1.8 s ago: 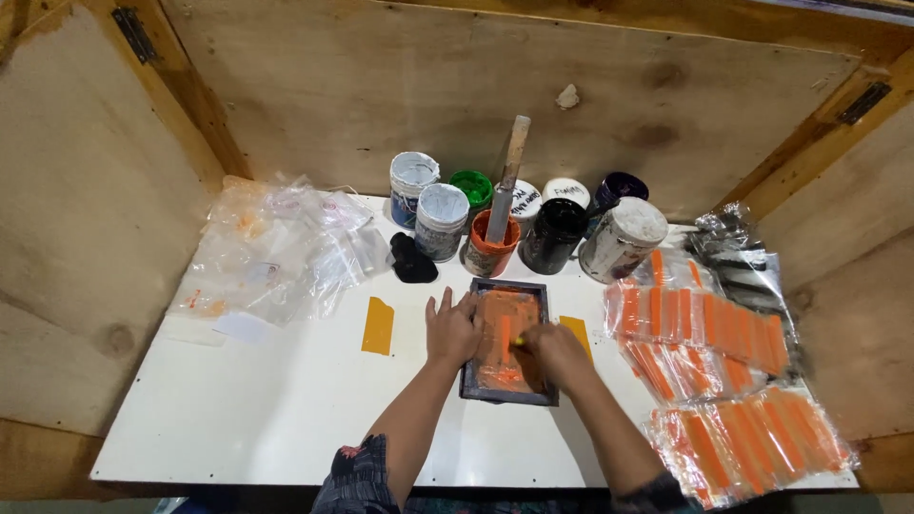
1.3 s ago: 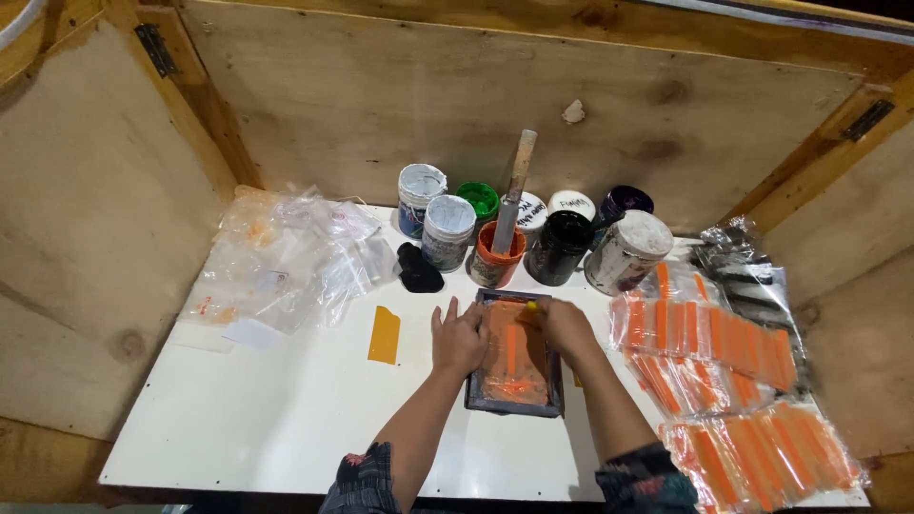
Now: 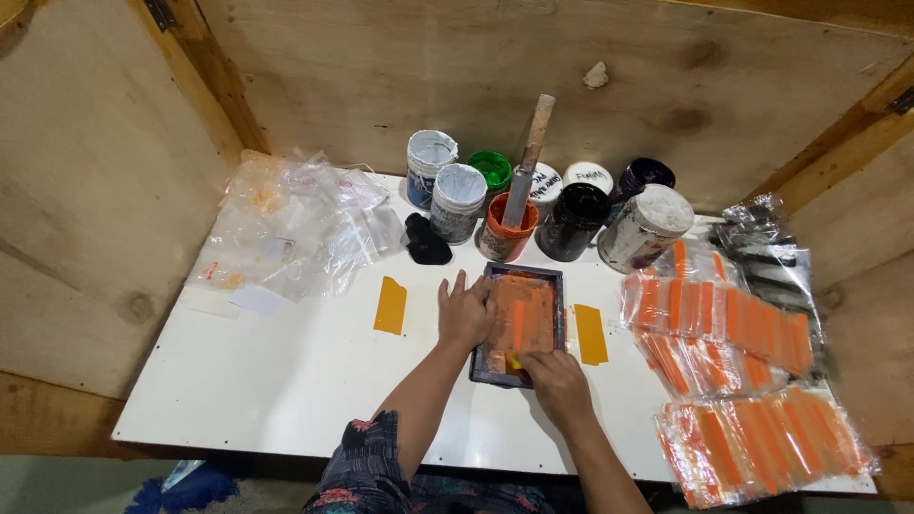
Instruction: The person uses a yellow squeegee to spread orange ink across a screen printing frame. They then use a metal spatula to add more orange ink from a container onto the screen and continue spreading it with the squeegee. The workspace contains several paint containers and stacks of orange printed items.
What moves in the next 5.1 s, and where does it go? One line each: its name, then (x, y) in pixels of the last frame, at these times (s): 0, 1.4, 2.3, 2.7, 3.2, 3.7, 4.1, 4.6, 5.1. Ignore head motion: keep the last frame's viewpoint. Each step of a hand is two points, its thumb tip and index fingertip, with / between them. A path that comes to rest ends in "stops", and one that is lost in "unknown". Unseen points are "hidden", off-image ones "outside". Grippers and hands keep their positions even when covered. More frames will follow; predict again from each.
yellow squeegee: (516, 361) (523, 358) (535, 344) (524, 281) (508, 299) (530, 283) (514, 299) (522, 283) (502, 353)
right hand: (527, 374)/(519, 356) (528, 368)/(531, 354) (551, 351)/(545, 335) (528, 287)/(525, 277) (516, 308)/(508, 305) (537, 284)/(533, 283) (509, 311)/(514, 306) (525, 285)/(523, 289) (509, 365)/(501, 355)

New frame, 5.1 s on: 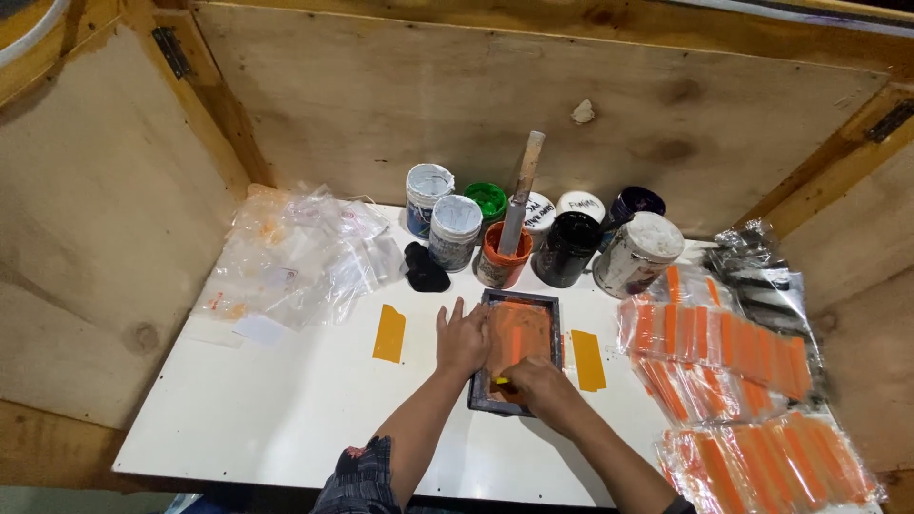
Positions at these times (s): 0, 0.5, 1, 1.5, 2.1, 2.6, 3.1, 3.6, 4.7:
yellow squeegee: (503, 381) (516, 324) (501, 392) (519, 430) (539, 469) stops
dark screen printing frame: (516, 353) (516, 353) (516, 353) (516, 353) (520, 354) (519, 352) (518, 352) (519, 351) (548, 343)
left hand: (485, 321)/(487, 306) (484, 322)/(487, 306) (483, 321)/(486, 305) (484, 322)/(487, 304) (454, 323)/(458, 304) (476, 345)/(475, 320) stops
right hand: (509, 393)/(502, 383) (518, 327)/(518, 323) (521, 383)/(512, 377) (533, 419)/(524, 390) (548, 375)/(571, 364) (554, 385)/(566, 365) (555, 383)/(560, 368) (557, 383)/(560, 368) (586, 382)/(584, 370)

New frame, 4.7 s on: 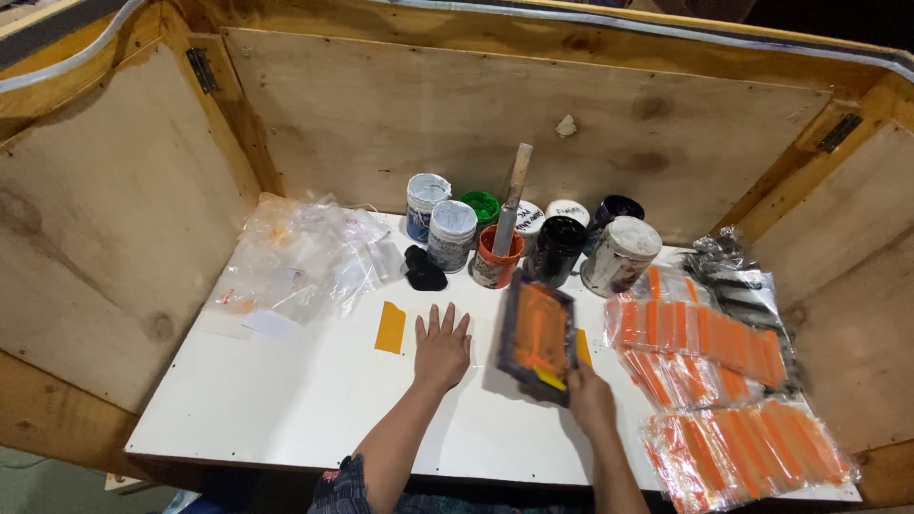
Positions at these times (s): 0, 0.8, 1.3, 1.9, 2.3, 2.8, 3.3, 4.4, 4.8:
dark screen printing frame: (538, 337) (499, 346) (468, 345) stops
left hand: (469, 336)/(466, 314) (433, 330)/(434, 319) (436, 349)/(428, 325) stops
right hand: (574, 370)/(572, 361) (538, 375)/(539, 359) (505, 375)/(511, 351) (488, 405)/(501, 375) (483, 408)/(502, 383) (487, 405)/(501, 374) stops

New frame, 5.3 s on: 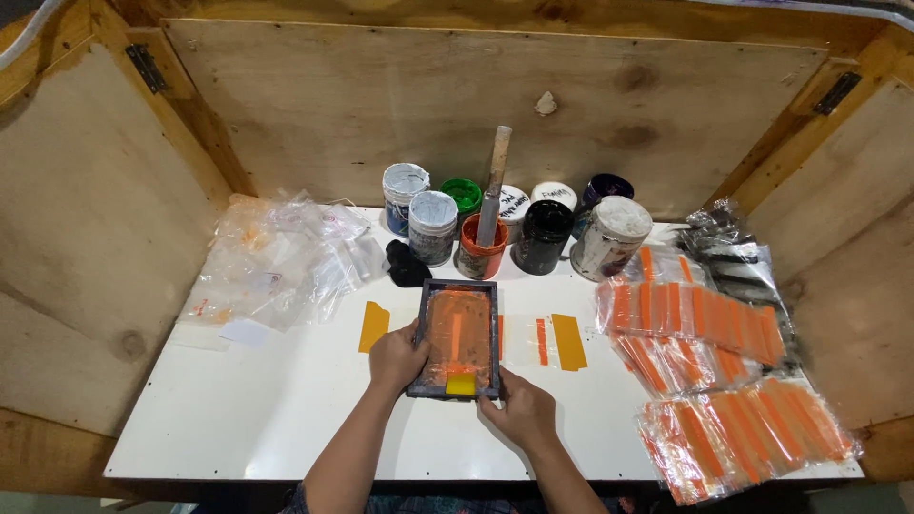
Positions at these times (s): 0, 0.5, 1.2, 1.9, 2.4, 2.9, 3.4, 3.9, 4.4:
yellow squeegee: (461, 383) (461, 383) (461, 383) (461, 383) (461, 383) (461, 383) (461, 383) (463, 383) (461, 360)
left hand: (425, 340)/(419, 322) (418, 338)/(416, 317) (421, 337)/(427, 320) (433, 329)/(426, 334) (438, 354)/(431, 326) (453, 291)/(437, 274) (443, 288)/(438, 278) stops
right hand: (478, 396)/(491, 372) (480, 383)/(493, 361) (490, 386)/(498, 361) (485, 385)/(498, 360) (482, 391)/(496, 361) (475, 386)/(495, 375) (479, 391)/(492, 362) (476, 384)/(495, 370) (470, 366)/(471, 373)

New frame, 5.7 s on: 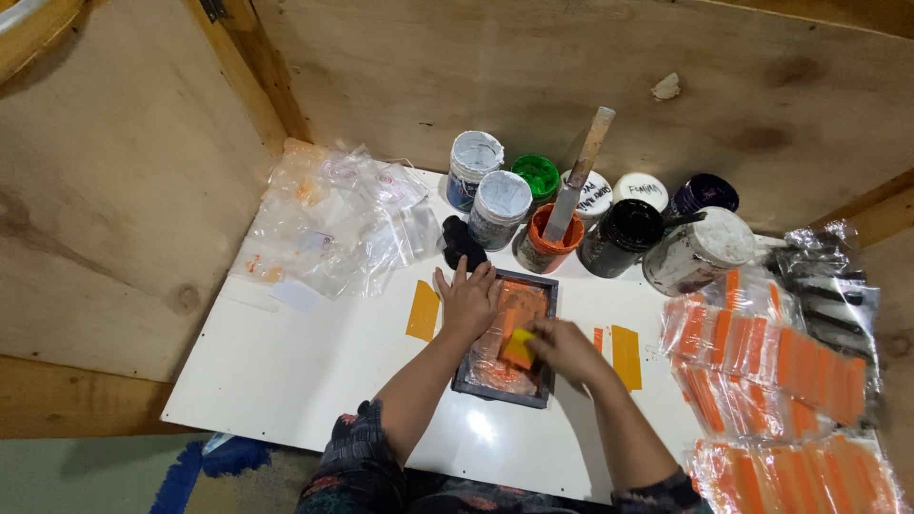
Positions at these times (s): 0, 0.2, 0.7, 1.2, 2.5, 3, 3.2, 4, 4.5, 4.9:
yellow squeegee: (520, 344) (521, 308) (508, 317) (517, 301) (503, 353) (508, 296) (501, 341) (497, 350) (515, 293) (504, 318)
right hand: (530, 339)/(521, 337) (528, 312)/(524, 304) (516, 331)/(510, 327) (524, 303)/(523, 307) (518, 365)/(508, 358) (513, 304)/(513, 309) (511, 353)/(500, 342) (506, 362)/(497, 356) (517, 301)/(519, 303) (515, 326)/(516, 330)

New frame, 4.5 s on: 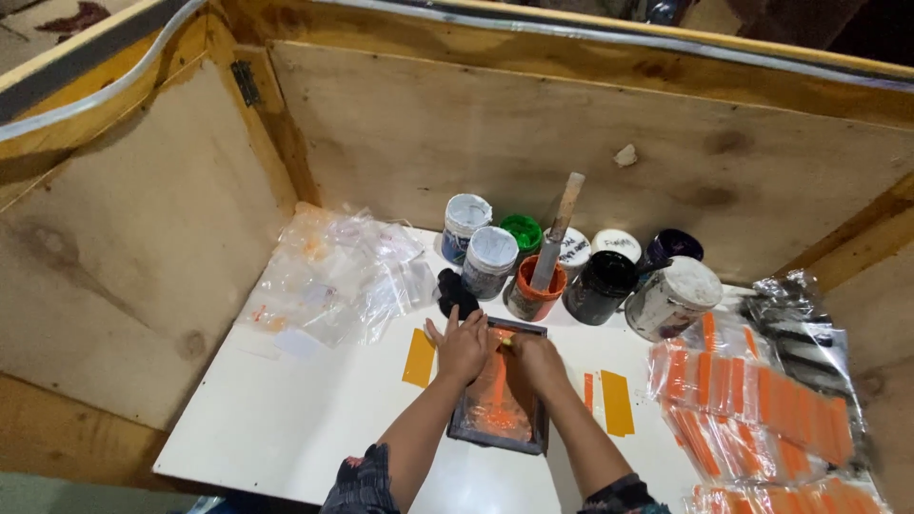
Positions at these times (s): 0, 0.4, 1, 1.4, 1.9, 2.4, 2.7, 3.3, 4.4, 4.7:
yellow squeegee: (507, 343) (498, 366) (496, 394) (496, 400) (498, 403) (496, 408) (496, 413) (497, 412) (514, 335) (506, 390)
right hand: (510, 350)/(511, 352) (508, 374)/(509, 378) (512, 409)/(505, 407) (516, 414)/(507, 412) (508, 427)/(502, 410) (510, 424)/(503, 419) (512, 429)/(505, 428) (508, 415)/(501, 420) (520, 339)/(518, 342) (509, 406)/(506, 394)

